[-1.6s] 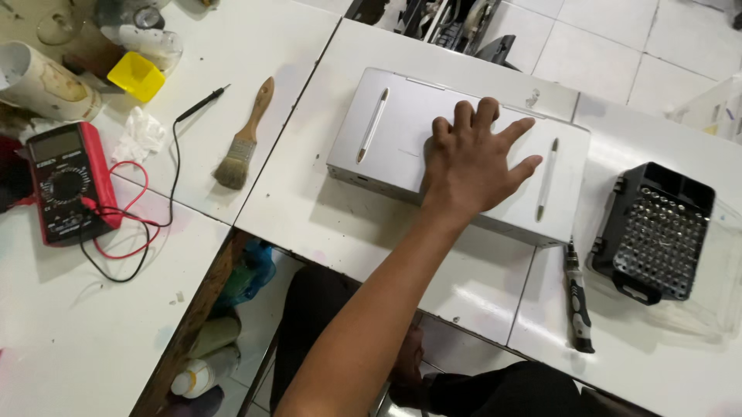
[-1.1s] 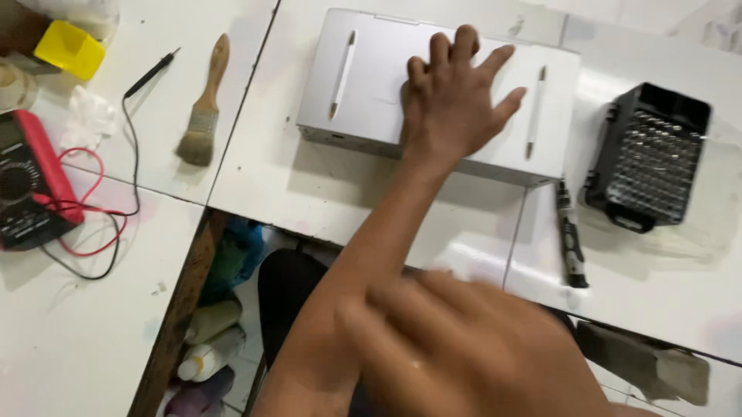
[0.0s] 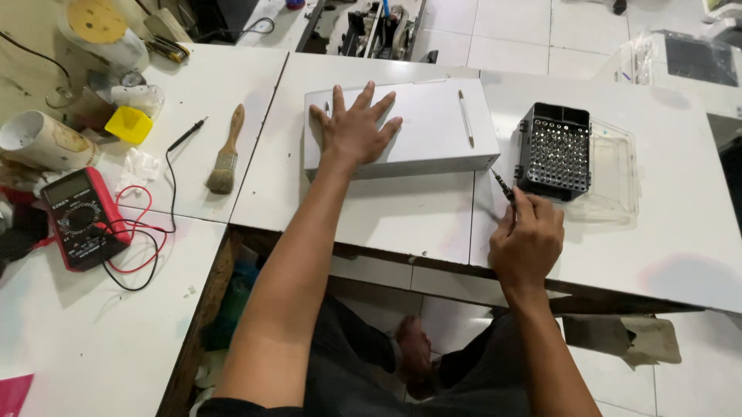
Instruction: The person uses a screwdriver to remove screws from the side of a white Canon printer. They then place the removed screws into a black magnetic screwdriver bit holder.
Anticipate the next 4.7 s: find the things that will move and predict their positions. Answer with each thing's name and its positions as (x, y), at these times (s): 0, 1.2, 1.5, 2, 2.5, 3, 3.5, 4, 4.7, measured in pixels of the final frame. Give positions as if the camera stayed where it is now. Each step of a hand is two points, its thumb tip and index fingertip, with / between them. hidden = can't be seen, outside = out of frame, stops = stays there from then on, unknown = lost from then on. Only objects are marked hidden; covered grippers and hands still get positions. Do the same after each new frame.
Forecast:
black and grey screwdriver: (515, 200) (496, 202) (495, 203) (495, 205) (495, 206) (497, 205) (489, 202) stops
left hand: (398, 119)/(393, 97) (350, 117)/(358, 116) (352, 117)/(353, 111) (352, 117)/(355, 112) (326, 101)/(340, 91) (319, 101)/(339, 95) (325, 105)/(340, 99) (336, 108)/(346, 105) (342, 116)/(351, 109)
right hand: (513, 210)/(514, 191) (498, 209)/(502, 193) stops

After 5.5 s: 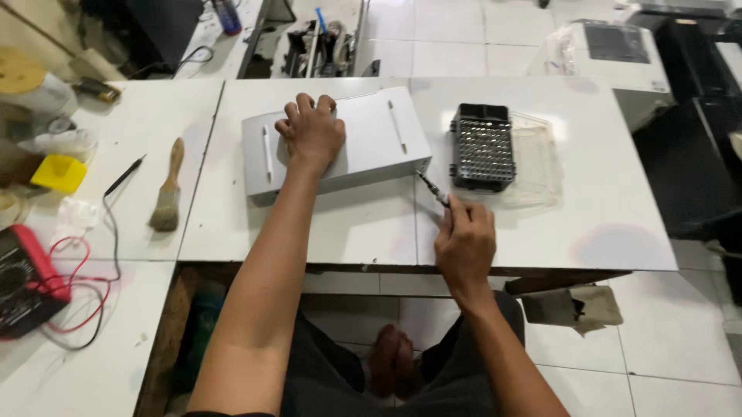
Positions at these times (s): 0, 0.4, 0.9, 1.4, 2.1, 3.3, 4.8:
left hand: (334, 123)/(331, 109) (389, 106)/(369, 96) stops

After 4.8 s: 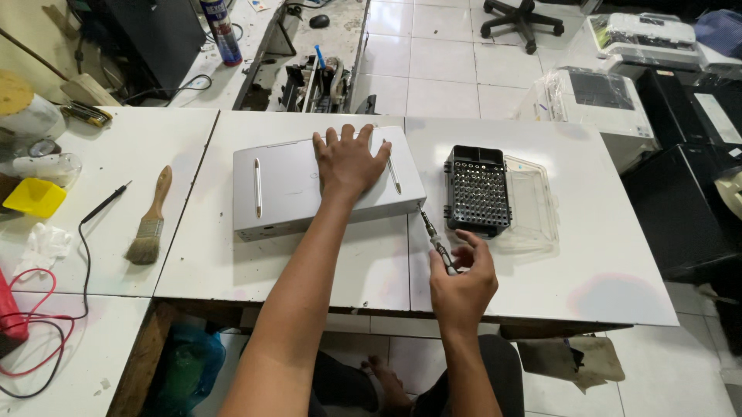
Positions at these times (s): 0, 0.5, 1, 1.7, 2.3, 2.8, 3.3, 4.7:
left hand: (385, 143)/(368, 129) (385, 143)/(368, 129) (386, 143)/(368, 128) (386, 142)/(368, 128) (386, 142)/(369, 127) (389, 146)/(375, 126) (381, 149)/(384, 146) (377, 146)/(378, 140)
right hand: (436, 253)/(460, 233) (447, 246)/(464, 231) (433, 243)/(467, 224) (445, 237)/(480, 217) (430, 238)/(452, 229) (439, 248)/(450, 228) (444, 243)/(447, 242) (447, 253)/(455, 240)

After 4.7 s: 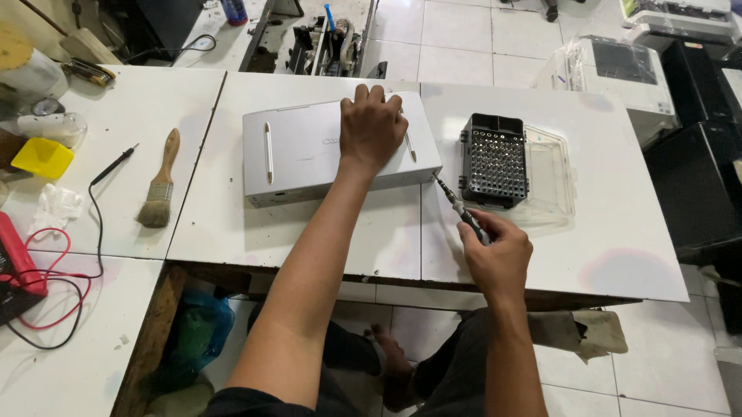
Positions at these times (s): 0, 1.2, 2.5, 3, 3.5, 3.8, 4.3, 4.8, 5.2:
right hand: (462, 224)/(470, 212) (476, 206)/(488, 192) (471, 209)/(482, 194) (454, 213)/(466, 203) (451, 214)/(457, 209) (459, 215)/(467, 202) (468, 211)/(479, 199) (454, 215)/(484, 198) (449, 210)/(475, 195)

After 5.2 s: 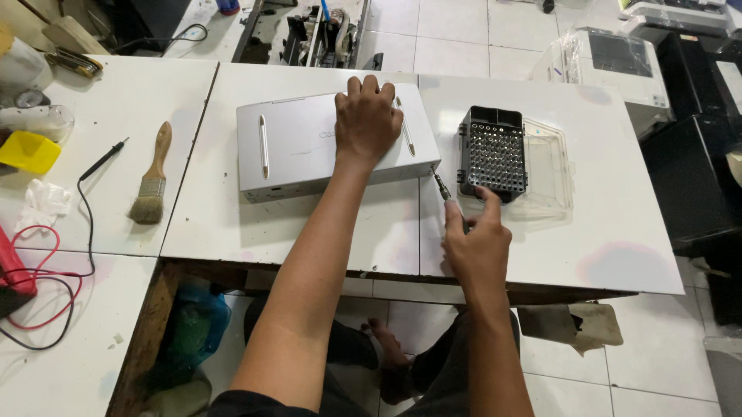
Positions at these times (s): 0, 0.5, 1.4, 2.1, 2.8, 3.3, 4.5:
right hand: (447, 204)/(473, 189) (454, 209)/(477, 186) (467, 207)/(461, 215) (450, 211)/(456, 208) (462, 202)/(472, 187) (442, 204)/(471, 181) (460, 201)/(487, 177)

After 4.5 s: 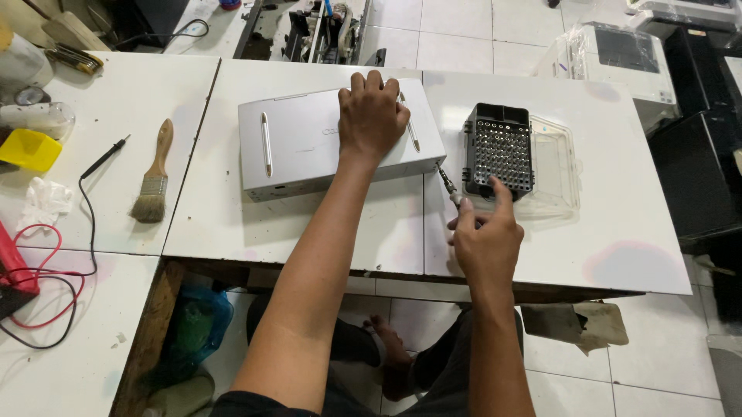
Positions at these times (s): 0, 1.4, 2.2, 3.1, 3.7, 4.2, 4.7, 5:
black and grey screwdriver: (458, 199) (462, 199) (461, 200) (448, 211) (460, 204) stops
right hand: (465, 200)/(493, 175) (459, 207)/(488, 188) (452, 205)/(478, 187) (454, 213)/(449, 210) (466, 217)/(463, 206) stops

